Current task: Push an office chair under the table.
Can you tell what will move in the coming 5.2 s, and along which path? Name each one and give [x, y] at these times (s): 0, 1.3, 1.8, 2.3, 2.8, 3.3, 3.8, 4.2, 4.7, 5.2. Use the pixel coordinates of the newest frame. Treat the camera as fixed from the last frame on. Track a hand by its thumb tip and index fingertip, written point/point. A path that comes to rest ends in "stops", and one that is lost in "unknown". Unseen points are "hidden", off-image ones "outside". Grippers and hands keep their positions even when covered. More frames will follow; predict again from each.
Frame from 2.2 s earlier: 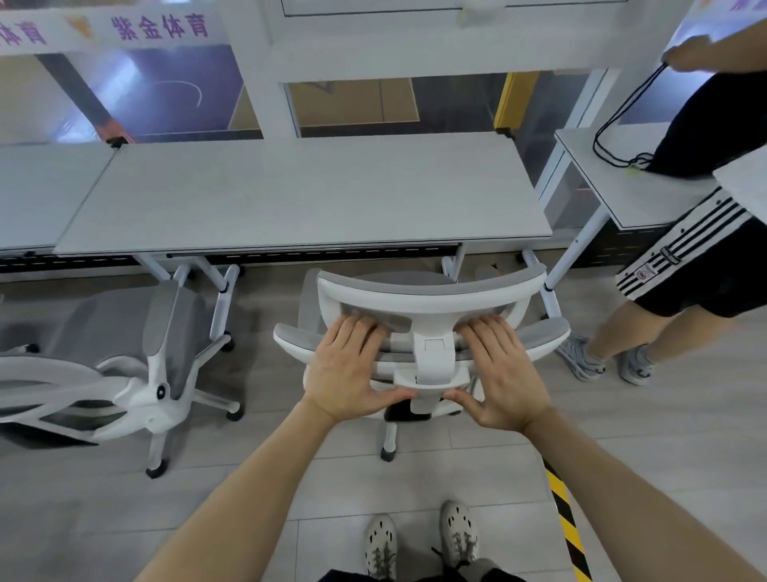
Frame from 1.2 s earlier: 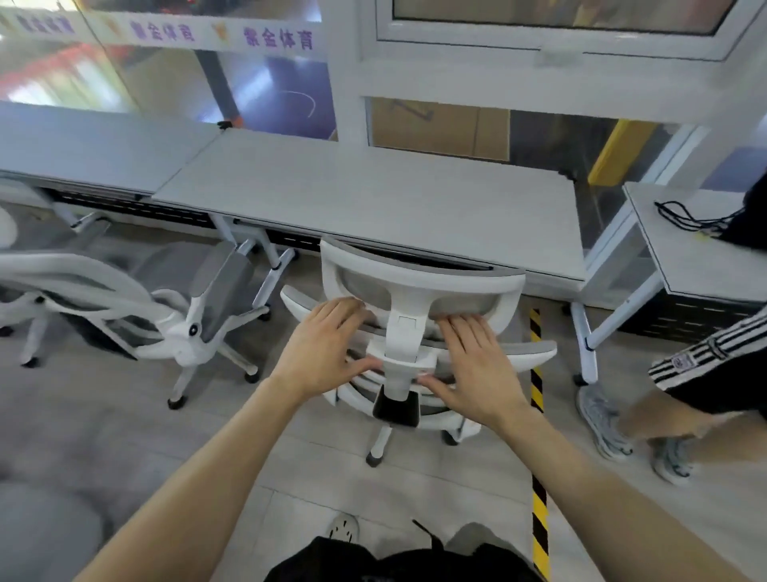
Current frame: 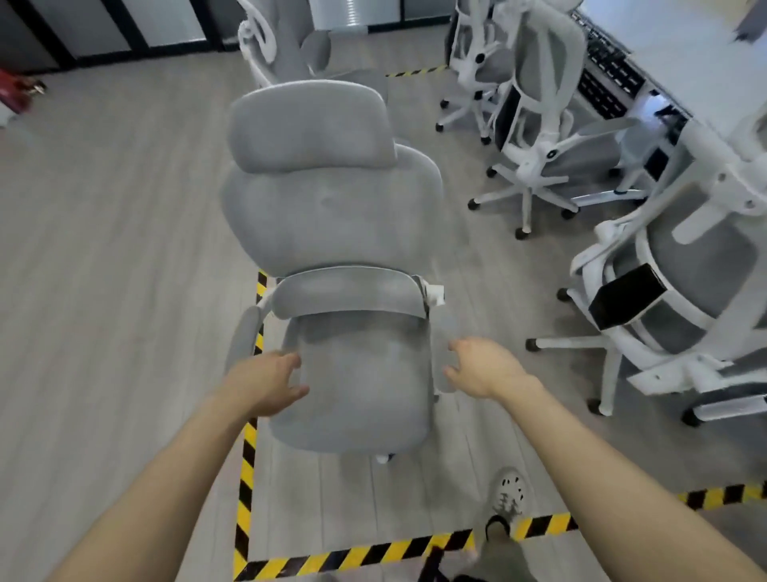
white and grey office chair: [342, 270] [355, 258] [382, 274] [339, 288] [299, 315] [312, 355] [366, 360] [405, 364] [414, 358] [418, 354]
left hand: [311, 378]/[299, 358] [132, 204]/[146, 197] [189, 173]/[207, 166] [237, 176]/[262, 165] [186, 211]/[218, 198] [168, 267]/[215, 241] [230, 267]/[282, 239] [281, 266]/[332, 236] [291, 264]/[338, 232] [288, 259]/[336, 231]
right hand: [445, 365]/[457, 351] [206, 185]/[217, 210] [258, 187]/[270, 194] [203, 221]/[233, 228] [142, 241]/[157, 257] [152, 285]/[196, 308] [224, 284]/[273, 305] [273, 278]/[331, 300] [281, 275]/[340, 292] [279, 269]/[338, 288]

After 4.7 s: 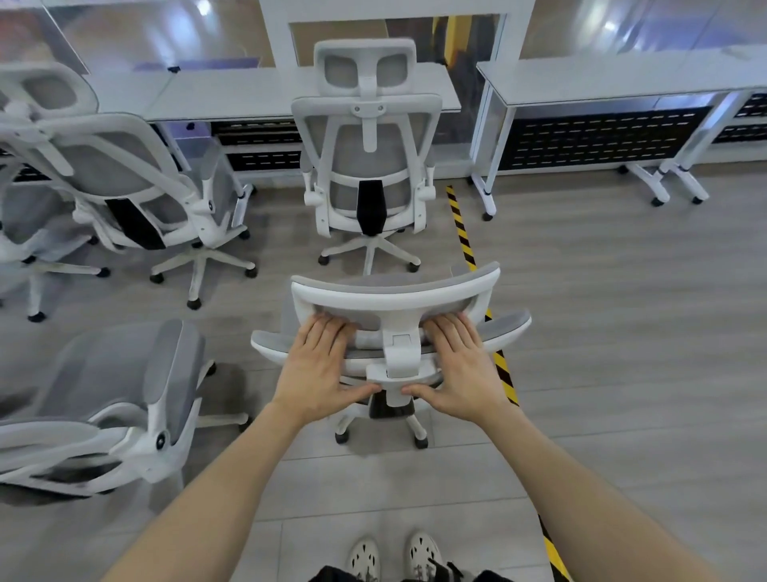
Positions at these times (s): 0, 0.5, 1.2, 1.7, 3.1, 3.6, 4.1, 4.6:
white and grey office chair: [398, 354] [391, 352] [409, 343] [414, 351] stops
white and grey office chair: [96, 426] [96, 426] [96, 426] [96, 426] [70, 414] [49, 389] [35, 390] [33, 389]
left hand: [379, 380]/[350, 324] [374, 381]/[347, 327] [288, 412]/[285, 396] outside outside outside outside outside
right hand: [400, 383]/[428, 320] [394, 384]/[424, 322] [391, 418]/[425, 389] [111, 581]/[155, 549] outside outside outside outside

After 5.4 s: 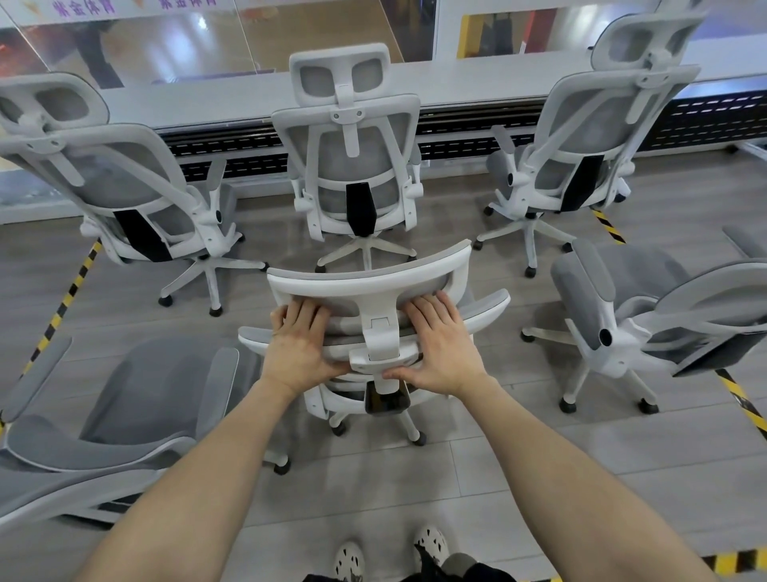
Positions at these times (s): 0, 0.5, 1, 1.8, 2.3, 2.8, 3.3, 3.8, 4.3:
white and grey office chair: [102, 450] [102, 450] [102, 450] [102, 450] outside outside outside outside outside
left hand: [351, 362]/[324, 325] [348, 367]/[327, 323] [271, 420]/[275, 386] outside outside outside outside outside outside
right hand: [382, 370]/[411, 307] [383, 370]/[411, 307] [374, 414]/[407, 370] outside outside outside outside outside outside

